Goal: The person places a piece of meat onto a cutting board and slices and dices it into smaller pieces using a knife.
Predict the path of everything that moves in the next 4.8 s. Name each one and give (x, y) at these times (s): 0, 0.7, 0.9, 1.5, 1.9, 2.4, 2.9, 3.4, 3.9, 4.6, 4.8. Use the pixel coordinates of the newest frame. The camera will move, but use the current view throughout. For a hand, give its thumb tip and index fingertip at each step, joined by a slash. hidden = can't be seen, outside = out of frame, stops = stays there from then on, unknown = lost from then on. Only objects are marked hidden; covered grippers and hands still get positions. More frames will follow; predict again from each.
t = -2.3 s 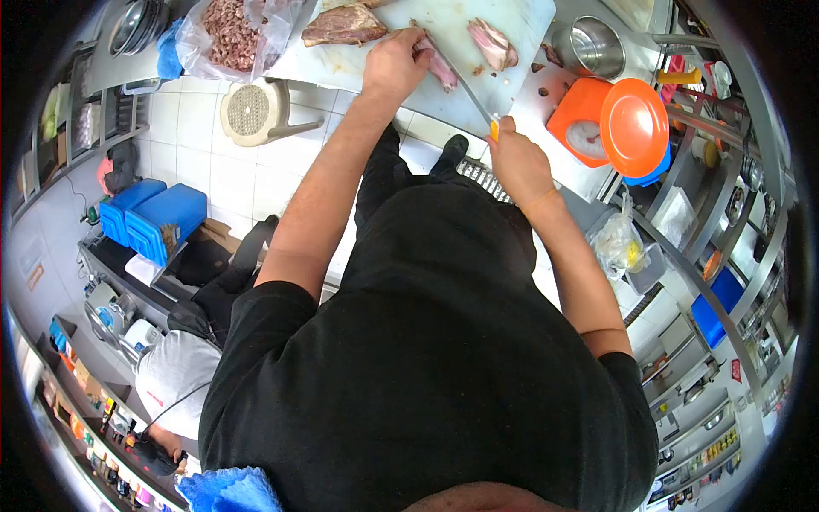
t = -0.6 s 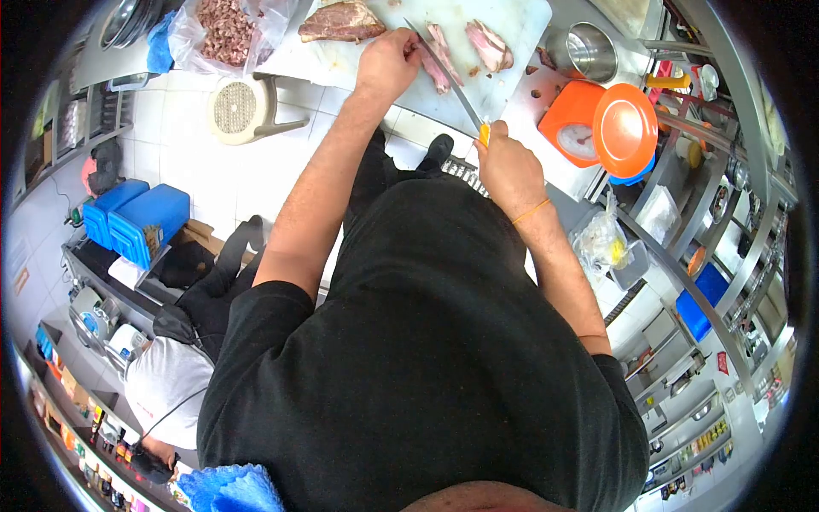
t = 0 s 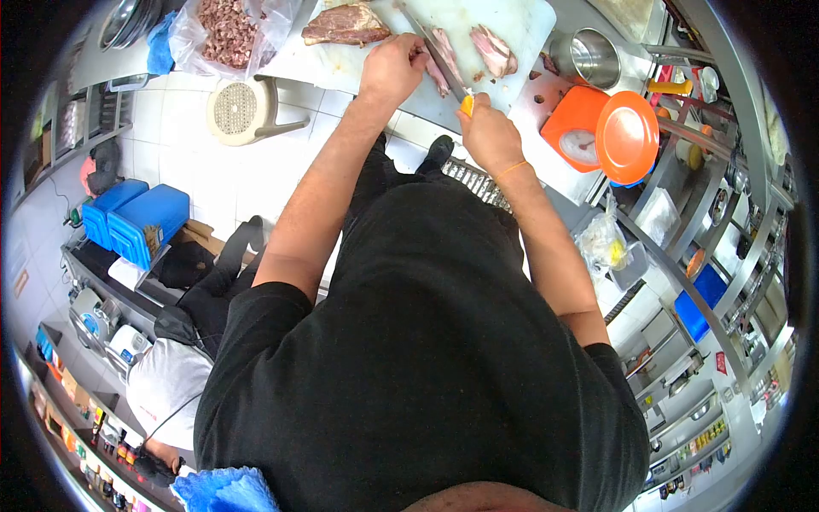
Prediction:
yellow-handled knife: (447, 73) (449, 96) (442, 90) (490, 75) (544, 109) (510, 157) (545, 169) (534, 173) (546, 159) (525, 149) (522, 149)
pink meat slice cut into strips: (439, 64) (438, 62) (437, 60) (439, 58) (421, 35) stops
fatty meat slice with brown edge: (491, 50) (491, 50) (491, 50) (491, 50) (497, 58) (487, 29) (506, 21) (513, 39) (500, 79) (481, 70) (479, 72)
left hand: (423, 55)/(418, 44) (421, 57)/(416, 47) (421, 58)/(416, 48) (425, 56)/(423, 46) (483, 54)/(509, 43) (477, 30)/(479, 19) (504, 27)/(501, 16) (505, 46)/(510, 32) (490, 82)/(505, 75) (479, 87)/(483, 53) (478, 92)/(485, 57)
right hand: (462, 114)/(480, 110) (458, 141)/(479, 136) (450, 128)/(469, 127) (496, 126)/(516, 126) (536, 154)/(551, 160) (515, 205)/(528, 208) (534, 215)/(542, 224) (527, 221)/(533, 229) (540, 204)/(548, 210) (529, 195)/(544, 194) (525, 194)/(540, 193)

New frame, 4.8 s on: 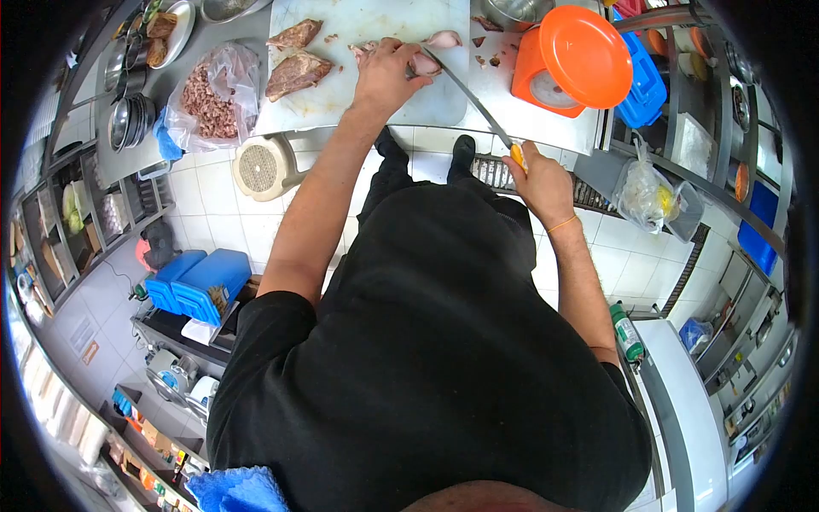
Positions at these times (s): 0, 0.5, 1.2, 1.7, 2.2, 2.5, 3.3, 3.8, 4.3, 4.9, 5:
yellow-handled knife: (486, 115) (483, 108) (450, 76) (437, 66) (406, 45) (432, 70) (427, 72) (417, 66) (425, 66) (444, 85) (434, 87)
fatty meat slice with brown edge: (421, 63) (420, 62) (419, 62) (419, 62) (416, 58) (421, 59) (419, 58) (418, 59) (415, 58) (404, 60) (395, 62)
left hand: (427, 81)/(417, 47) (419, 70)/(411, 52) (417, 69)/(410, 52) (411, 71)/(404, 53) (409, 68)/(401, 52) (411, 70)/(401, 53) (404, 68)/(398, 54) (402, 69)/(398, 56) (402, 66)/(397, 54) (392, 69)/(384, 53) (383, 71)/(374, 55)
right hand: (506, 159)/(527, 153) (506, 147)/(525, 140) (477, 112)/(493, 103) (466, 98)/(483, 90) (435, 77)/(450, 71) (460, 107)/(479, 99) (451, 109)/(473, 101) (437, 103)/(457, 96) (449, 101)/(468, 93) (470, 124)/(485, 117) (461, 124)/(475, 115)

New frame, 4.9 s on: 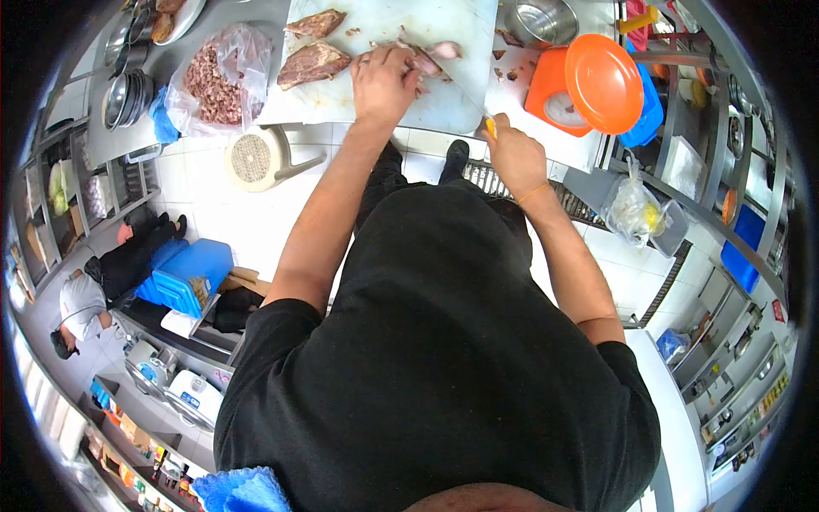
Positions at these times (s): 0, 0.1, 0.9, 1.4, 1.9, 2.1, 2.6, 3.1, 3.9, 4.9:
yellow-handled knife: (465, 93) (455, 95) (490, 95) (467, 76) (453, 61) (457, 72) (451, 70) (448, 70) (430, 52) (451, 73)
pink meat slice cut into strips: (375, 66) (375, 66) (375, 66) (375, 66) (375, 66) (375, 66) (375, 66) (375, 66) (375, 66) (404, 82)
fatty meat slice with brown edge: (426, 64) (417, 65) (446, 75) (446, 69) (446, 70) (445, 70) (444, 68) (445, 66) (439, 69) (417, 66)
left hand: (415, 71)/(410, 55) (407, 72)/(400, 55) (445, 76)/(463, 72) (440, 72)/(440, 63) (436, 70)/(437, 60) (432, 68)/(433, 60) (431, 67)/(431, 60) (429, 68)/(428, 63) (426, 70)/(426, 63) (385, 105)/(405, 56)
right hand: (486, 135)/(501, 129) (477, 134)/(492, 127) (503, 138)/(522, 135) (488, 116)/(506, 111) (477, 98)/(494, 91) (477, 112)/(494, 106) (469, 109)/(489, 104) (467, 107)/(488, 103) (445, 87)/(466, 82) (465, 118)/(484, 117)

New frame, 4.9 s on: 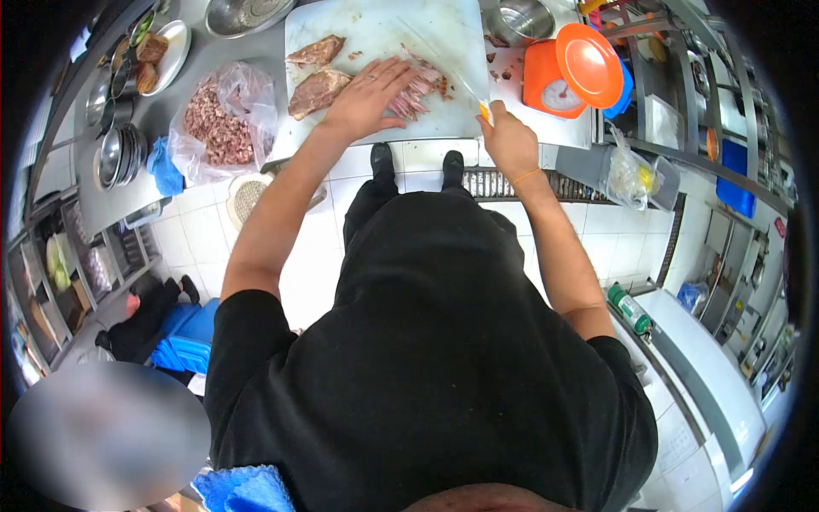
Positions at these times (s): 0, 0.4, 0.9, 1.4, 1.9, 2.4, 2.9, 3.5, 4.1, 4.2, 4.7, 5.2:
yellow-handled knife: (459, 81) (473, 117) (489, 108) (476, 104) (470, 105) (468, 112) (450, 89) (465, 108) (444, 69) (454, 82) (443, 87) (456, 91)
pink meat slice cut into strips: (407, 99) (420, 96) (423, 73) (415, 81) (420, 83) stops
left hand: (404, 119)/(417, 70) (428, 117)/(453, 73) (451, 84)/(434, 53) (454, 100)/(424, 55) (429, 71)/(426, 61) (428, 71)/(424, 61) (427, 68)/(426, 61) (424, 74)/(424, 60) stops
right hand: (480, 119)/(496, 115) (479, 161)/(496, 164) (497, 152)/(512, 152) (492, 146)/(505, 142) (482, 147)/(497, 145) (483, 156)/(498, 152) (462, 125)/(476, 122) (480, 153)/(496, 149) (458, 100)/(471, 98) (470, 120)/(484, 117) (459, 125)/(471, 121) (475, 130)/(488, 127)

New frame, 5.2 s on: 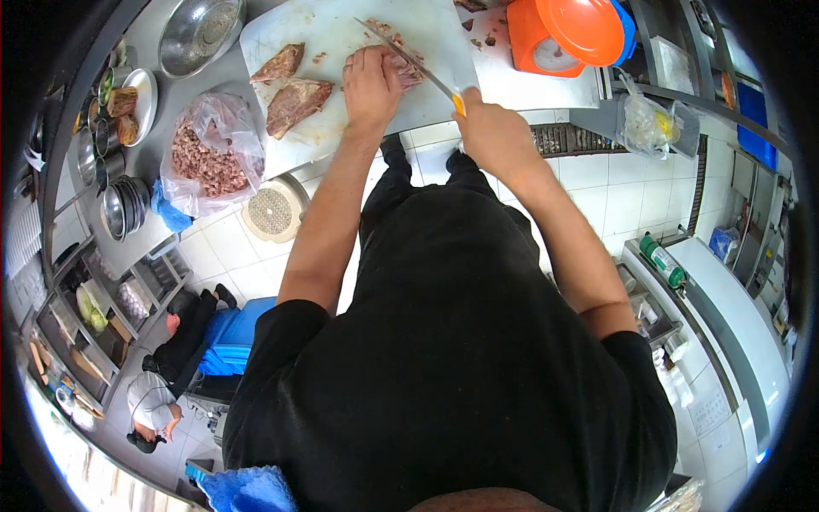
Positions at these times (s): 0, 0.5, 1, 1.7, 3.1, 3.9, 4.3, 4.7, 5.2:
yellow-handled knife: (430, 77) (411, 71) (427, 95) (403, 67) (405, 92) (415, 110) (382, 74) (415, 114) (381, 77)
left hand: (388, 61)/(386, 52) (389, 61)/(388, 52) (381, 62)/(380, 55) (381, 64)/(379, 59) (377, 71)/(373, 62) (372, 76)/(369, 66) (372, 76)/(371, 69) (368, 81)/(364, 71) (371, 85)/(367, 72)
right hand: (459, 117)/(475, 110) (434, 110)/(448, 105) (455, 140)/(473, 133) (429, 106)/(446, 99) (433, 134)/(446, 128) (442, 152)/(458, 143) (402, 105)/(417, 98) (443, 155)/(458, 146) (403, 110)/(417, 103)

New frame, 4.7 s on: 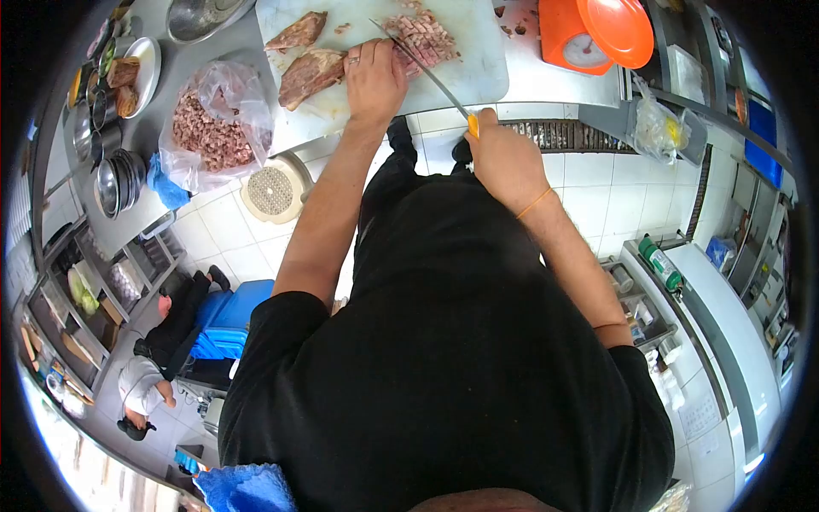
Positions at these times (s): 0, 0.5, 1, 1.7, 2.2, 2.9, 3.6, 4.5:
yellow-handled knife: (445, 92) (409, 52) (433, 87) (418, 77) (408, 75) (409, 83) (386, 58) (379, 56)
large browned meat chunk: (311, 77) (311, 77) (311, 77) (311, 77) (311, 77) (311, 77) (311, 77) (330, 59)
left hand: (394, 56)/(392, 44) (396, 60)/(394, 47) (388, 61)/(388, 51) (382, 60)/(382, 53) (381, 63)/(380, 58) (372, 66)/(371, 62) (363, 70)/(365, 57) (339, 78)/(330, 49)
right hand: (472, 137)/(488, 130) (431, 88)/(445, 82) (459, 132)/(476, 123) (447, 118)/(464, 110) (432, 114)/(447, 108) (435, 125)/(452, 114) (412, 93)/(426, 82) (401, 95)/(417, 83)

